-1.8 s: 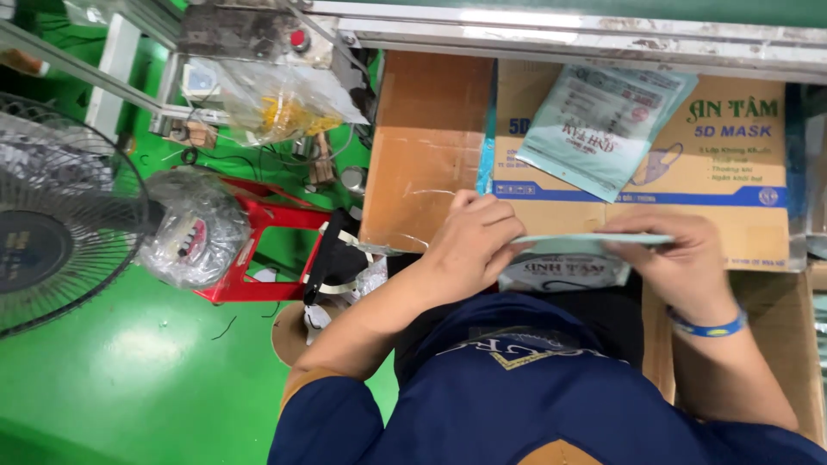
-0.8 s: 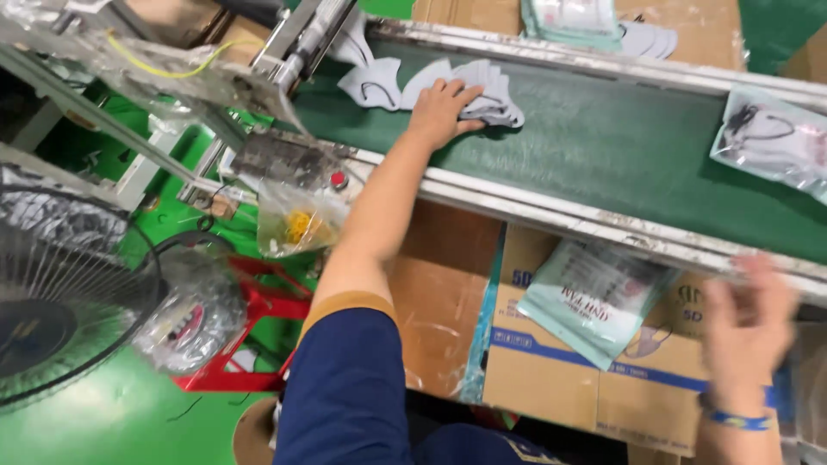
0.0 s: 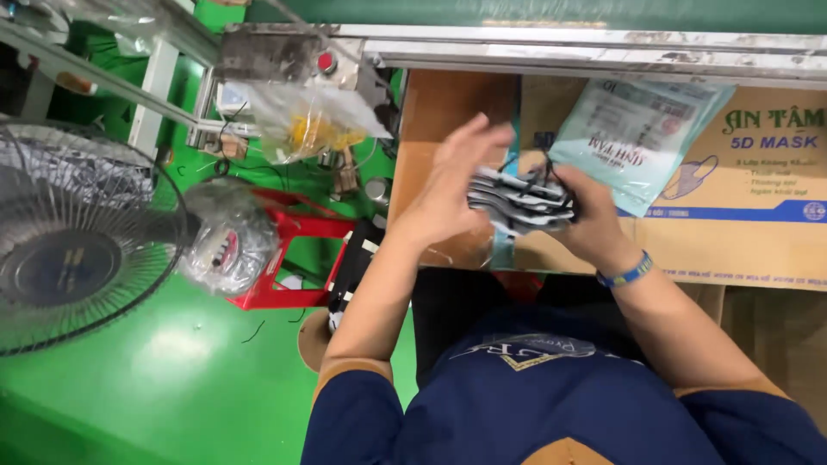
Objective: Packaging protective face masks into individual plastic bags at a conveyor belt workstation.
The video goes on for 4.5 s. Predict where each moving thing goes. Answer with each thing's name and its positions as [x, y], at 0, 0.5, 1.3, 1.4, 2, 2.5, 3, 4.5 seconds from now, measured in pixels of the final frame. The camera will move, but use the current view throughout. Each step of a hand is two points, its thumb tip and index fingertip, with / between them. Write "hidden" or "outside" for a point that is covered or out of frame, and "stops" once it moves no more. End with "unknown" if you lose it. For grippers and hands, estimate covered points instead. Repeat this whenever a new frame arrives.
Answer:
stack of grey face masks: [523, 199] [500, 218] [527, 223] [531, 260] [589, 249] [564, 202] [567, 166] [576, 270]
mint printed plastic mask bag: [636, 139] [636, 139] [636, 139] [636, 139] [634, 134] [621, 184] [649, 144] [575, 262]
left hand: [500, 214]/[493, 123] [493, 238]/[489, 187] [510, 257]/[501, 207] [498, 264]/[505, 227] [576, 251]/[592, 202] [539, 208]/[555, 187] [552, 187]/[554, 163] [546, 254]/[546, 243]
right hand: [531, 205]/[537, 184] [513, 247]/[506, 193] [517, 260]/[517, 234] [540, 250]/[540, 229] [617, 163]/[629, 157] [616, 170]/[599, 164] [557, 196]/[565, 150] [623, 275]/[615, 246]

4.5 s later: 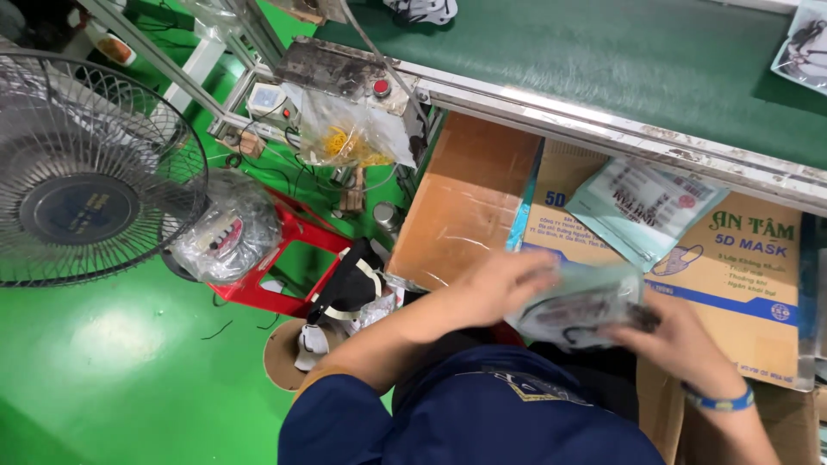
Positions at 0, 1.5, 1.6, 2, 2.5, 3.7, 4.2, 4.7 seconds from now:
stack of grey face masks: [421, 10] hidden hidden outside [631, 140] [536, 268] [446, 288] [548, 245]
mint printed plastic mask bag: [646, 207] [646, 207] [646, 207] [646, 207] [646, 207] [646, 207] [646, 207] [664, 208]
left hand: [552, 296]/[554, 286] [554, 260]/[557, 248] [552, 199]/[560, 173] [518, 39]/outside [599, 181]/[583, 131] [515, 275]/[520, 238] [494, 241]/[499, 224] [505, 231]/[522, 207]

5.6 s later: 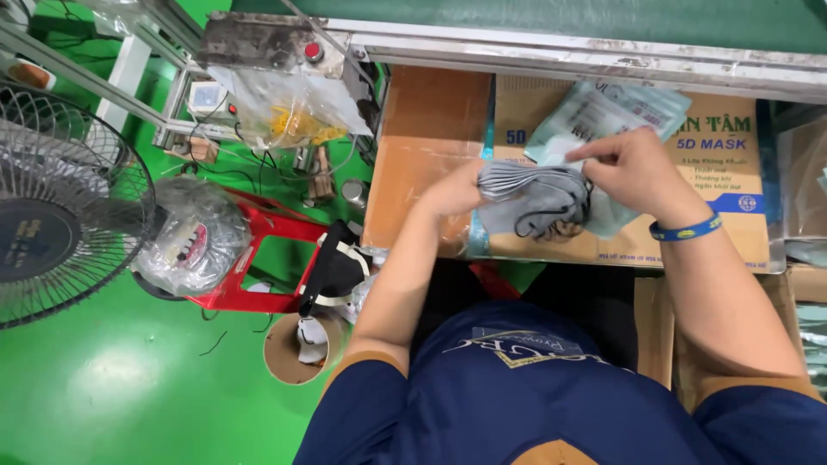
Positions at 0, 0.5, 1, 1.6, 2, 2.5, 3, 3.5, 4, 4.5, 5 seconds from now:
stack of grey face masks: [536, 198] [566, 166] [577, 286] [566, 299] [571, 302] [663, 94] [734, 37] outside hidden hidden hidden
mint printed plastic mask bag: [597, 187] [576, 159] [575, 281] [569, 294] [579, 294] [685, 55] outside outside outside hidden hidden
stack of grey face masks: hidden hidden outside outside outside outside outside outside [555, 69] [508, 210] [507, 208]
left hand: [516, 201]/[530, 177] [531, 196]/[542, 185] [561, 274]/[561, 255] [546, 271]/[542, 263] [526, 280]/[510, 274] [472, 200]/[474, 192] [474, 171]/[464, 128] outside [552, 98]/[536, 67] [498, 242]/[499, 177] [485, 236]/[486, 184]
right hand: [588, 167]/[573, 158] [537, 214]/[532, 179] [578, 266]/[572, 253] [602, 266]/[592, 257] [616, 271]/[603, 258] [717, 113]/[732, 90] [647, 209]/[643, 210] [643, 210]/[638, 205] [527, 148]/[570, 78] [516, 228]/[524, 187] [523, 243]/[531, 197]

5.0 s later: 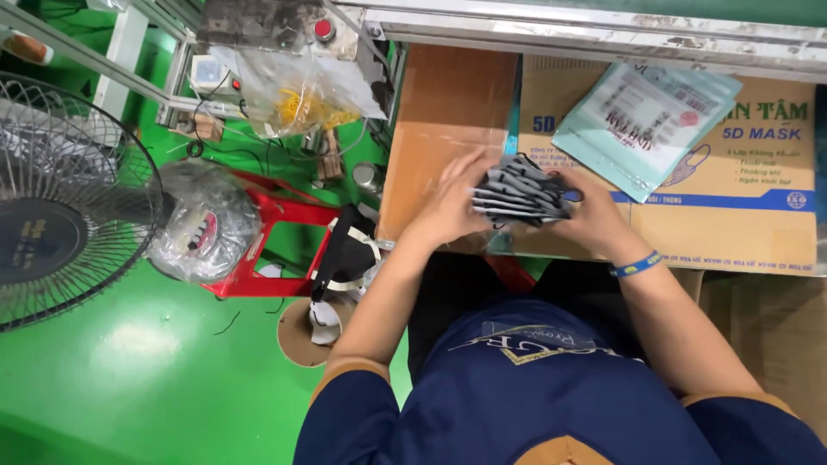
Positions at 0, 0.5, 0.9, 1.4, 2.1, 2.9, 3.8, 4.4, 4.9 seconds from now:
stack of grey face masks: [519, 192] [515, 234] [549, 198] [491, 177] [570, 245] [559, 173] [552, 189] [592, 165] [597, 285]
mint printed plastic mask bag: [646, 125] [646, 125] [646, 125] [639, 128] [636, 136] [677, 147] [651, 152] [616, 170] [583, 279]
left hand: [495, 220]/[496, 166] [505, 228]/[502, 182] [522, 255]/[515, 179] [460, 171]/[468, 157] [567, 236]/[585, 178] [548, 178]/[555, 159] [518, 181]/[558, 154] [550, 180]/[548, 168] [585, 281]/[594, 256]
right hand: [535, 229]/[545, 179] [528, 234]/[531, 181] [523, 239]/[530, 204] [600, 182]/[604, 177] [605, 146]/[594, 136] [575, 185]/[583, 141] [598, 183]/[594, 160] [556, 200]/[562, 159] [580, 264]/[592, 203]

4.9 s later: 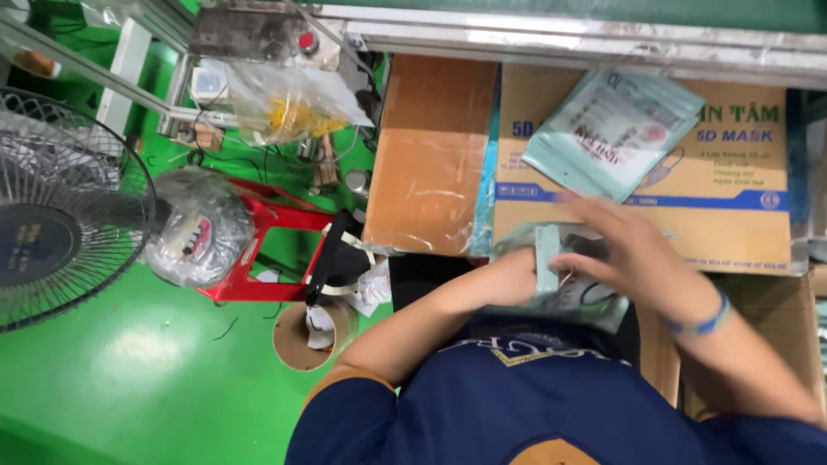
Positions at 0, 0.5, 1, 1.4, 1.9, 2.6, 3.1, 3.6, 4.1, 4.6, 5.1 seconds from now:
stack of grey face masks: [575, 282] [584, 283] [577, 280] outside outside hidden hidden hidden hidden hidden hidden
mint printed plastic mask bag: [566, 276] [582, 276] [576, 274] outside stops
stack of grey face masks: hidden hidden hidden outside outside [489, 208] [489, 209] [494, 187] [446, 250] [548, 231] [538, 181]
mint printed plastic mask bag: [614, 133] [614, 133] [614, 133] [614, 133] [614, 133] [614, 133] [614, 133] [614, 133] [614, 133] [612, 124] [600, 172]
left hand: [570, 279]/[579, 255] [558, 273]/[565, 240] [551, 251]/[547, 243] outside outside [483, 218]/[483, 164] [478, 206]/[478, 170] [482, 207]/[477, 162] [447, 253]/[460, 218] [547, 235]/[557, 181] [518, 189]/[529, 164]
right hand: [561, 262]/[569, 202] [598, 261]/[587, 239] [621, 243]/[609, 234] [686, 99]/[701, 93] [553, 91]/[581, 28] [499, 198]/[495, 178] [503, 219]/[496, 182] [511, 210]/[514, 166] [547, 200]/[548, 181] [596, 158]/[596, 148] [589, 163]/[575, 150]

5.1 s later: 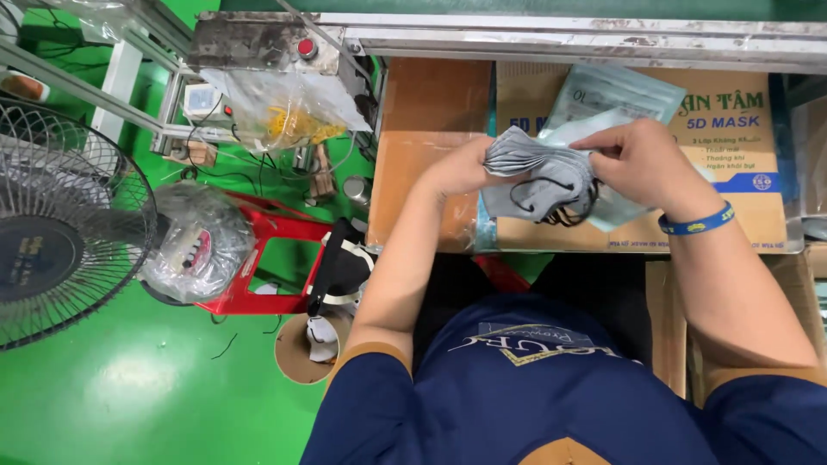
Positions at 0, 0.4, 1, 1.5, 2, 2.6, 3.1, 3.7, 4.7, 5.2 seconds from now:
stack of grey face masks: [540, 178] [556, 154] [593, 289] [589, 279] [584, 284] [564, 267] outside outside hidden hidden
mint printed plastic mask bag: [601, 168] [620, 153] [587, 284] [587, 271] [588, 277] [561, 260] outside outside hidden hidden
stack of grey face masks: hidden hidden hidden outside outside outside outside outside [508, 183] [509, 182]
left hand: [522, 186]/[532, 162] [543, 173]/[541, 161] [570, 275]/[566, 266] [559, 256]/[554, 245] [560, 255]/[561, 233] [533, 243]/[536, 224] [496, 149]/[482, 92] outside [496, 207]/[495, 128] [502, 219]/[492, 159]
right hand: [590, 159]/[576, 147] [536, 195]/[548, 141] [573, 252]/[570, 225] [610, 245]/[604, 234] [612, 250]/[606, 238] [602, 274]/[592, 230] [748, 99]/[747, 89] [596, 126]/[588, 118] [522, 210]/[529, 156] [509, 211]/[529, 173]

